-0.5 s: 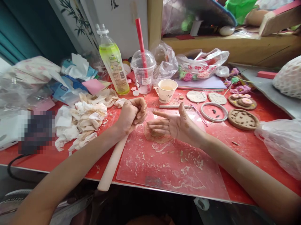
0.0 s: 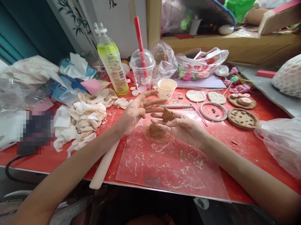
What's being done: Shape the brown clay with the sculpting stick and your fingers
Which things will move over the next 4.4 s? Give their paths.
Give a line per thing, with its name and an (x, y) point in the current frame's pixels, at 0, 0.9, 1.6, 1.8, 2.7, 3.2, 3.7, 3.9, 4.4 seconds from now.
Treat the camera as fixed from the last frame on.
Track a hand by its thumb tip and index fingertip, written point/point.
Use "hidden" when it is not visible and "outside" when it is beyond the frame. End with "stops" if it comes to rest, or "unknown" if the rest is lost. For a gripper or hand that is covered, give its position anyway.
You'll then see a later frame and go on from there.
brown clay lump: (169, 115) (184, 120) (182, 117) (187, 117) (145, 110) (143, 112) (152, 116) (156, 117) (165, 121)
left hand: (146, 118)/(160, 94) (157, 103)/(167, 109) (158, 105)/(163, 101) (159, 106)/(164, 102) (144, 109)/(151, 111) (150, 110)/(155, 98) (142, 116)/(146, 125) (141, 119)/(143, 128) (168, 131)/(172, 99)
right hand: (167, 125)/(159, 113) (179, 124)/(189, 124) (177, 121)/(184, 119) (180, 123)/(190, 122) (187, 100)/(153, 109) (186, 100)/(154, 104) (188, 100)/(155, 104) (189, 100)/(155, 105) (172, 112)/(157, 110)

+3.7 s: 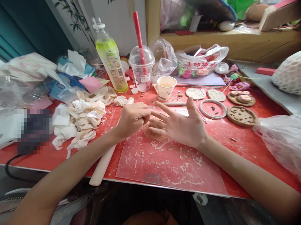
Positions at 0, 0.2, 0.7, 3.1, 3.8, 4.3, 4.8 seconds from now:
brown clay lump: (152, 113) (156, 115) (164, 118) hidden hidden hidden hidden
left hand: (141, 113)/(145, 123) (141, 117)/(142, 125) (167, 129)/(171, 96) (192, 148)/(207, 127) (175, 127)/(175, 116) (166, 138)/(175, 122) (162, 108)/(168, 103)
right hand: (187, 97)/(154, 101) (188, 97)/(155, 102) (171, 109)/(156, 108) (174, 115)/(158, 113) (181, 102)/(158, 112) (183, 104)/(146, 119) (170, 108)/(161, 99)

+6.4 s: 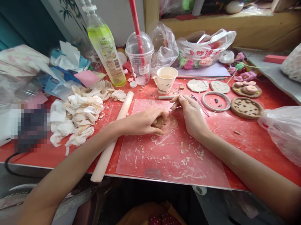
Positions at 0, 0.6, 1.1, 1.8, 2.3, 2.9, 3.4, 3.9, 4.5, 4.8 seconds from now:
brown clay lump: (159, 122) (159, 120) (158, 118) (152, 115) (148, 112) (150, 96) (160, 104) (160, 117) (161, 113) (169, 101)
left hand: (163, 131)/(165, 124) (157, 127)/(161, 122) (163, 124)/(154, 112) (154, 118)/(153, 114) (150, 113)/(152, 111) (148, 92)/(155, 87) (156, 94)/(154, 92) (149, 120)/(152, 110) (153, 104)/(154, 95) (154, 104)/(156, 96)
right hand: (180, 96)/(174, 104) (180, 96)/(173, 105) (179, 95)/(172, 105) (179, 95)/(172, 105) (179, 96)/(171, 104) (178, 97)/(171, 105) (173, 96)/(162, 101) (159, 115)/(156, 101) (161, 115)/(158, 106) (170, 101)/(163, 101)

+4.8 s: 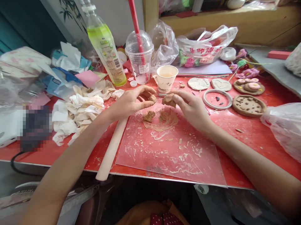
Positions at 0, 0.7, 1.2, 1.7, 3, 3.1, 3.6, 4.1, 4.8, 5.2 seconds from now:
brown clay lump: (169, 100) (162, 110) stops
left hand: (154, 102)/(156, 94) (161, 106)/(165, 102) (151, 121)/(154, 113) (154, 122)/(146, 111) (157, 120)/(150, 123) (159, 123)/(151, 126) (154, 102)/(160, 96) (154, 108)/(160, 104) (158, 121)/(160, 100) (155, 121)/(159, 105)
right hand: (170, 99)/(163, 100) (178, 91)/(166, 88) (178, 92)/(166, 92) (180, 91)/(168, 95) (183, 88)/(173, 98) (182, 88)/(174, 99) (183, 87)/(173, 96) (166, 101)/(162, 99) (174, 94)/(162, 95) (172, 95)/(160, 94)

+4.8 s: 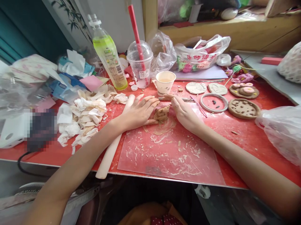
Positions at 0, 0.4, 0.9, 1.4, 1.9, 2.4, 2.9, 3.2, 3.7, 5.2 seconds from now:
brown clay lump: (162, 114) (161, 114) (162, 113) (164, 109) (162, 103) (166, 106) (168, 104) (165, 105) (165, 108) (159, 107)
left hand: (157, 123)/(159, 103) (155, 123)/(158, 108) (163, 126)/(161, 107) (164, 115)/(162, 107) (163, 109)/(157, 104) (158, 123)/(153, 110) (159, 113)/(153, 115) (164, 114)/(155, 107) (159, 120)/(153, 118) (152, 108)/(151, 112)
right hand: (172, 99)/(161, 99) (170, 100)/(159, 98) (172, 98)/(160, 96) (173, 97)/(161, 95) (163, 109)/(161, 94) (168, 103)/(167, 94) (170, 101)/(170, 92) (167, 104)/(166, 94) (167, 103)/(166, 96) (159, 114)/(158, 93)

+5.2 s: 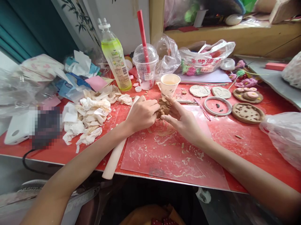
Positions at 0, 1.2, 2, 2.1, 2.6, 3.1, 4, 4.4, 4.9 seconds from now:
brown clay lump: (164, 108) (168, 112) (167, 125) (167, 125) (159, 112) (162, 116) (143, 107) (177, 109) (179, 112)
left hand: (156, 109)/(155, 114) (159, 111)/(161, 114) (172, 120)/(182, 107) (171, 119)/(182, 108) (157, 105)/(165, 101) (170, 121)/(176, 100) (150, 104)/(146, 110) (166, 104)/(173, 82) (164, 100)/(164, 96)
right hand: (163, 116)/(163, 95) (172, 104)/(167, 106) (184, 92)/(169, 116) (183, 92)/(171, 115) (165, 111)/(160, 109) unknown

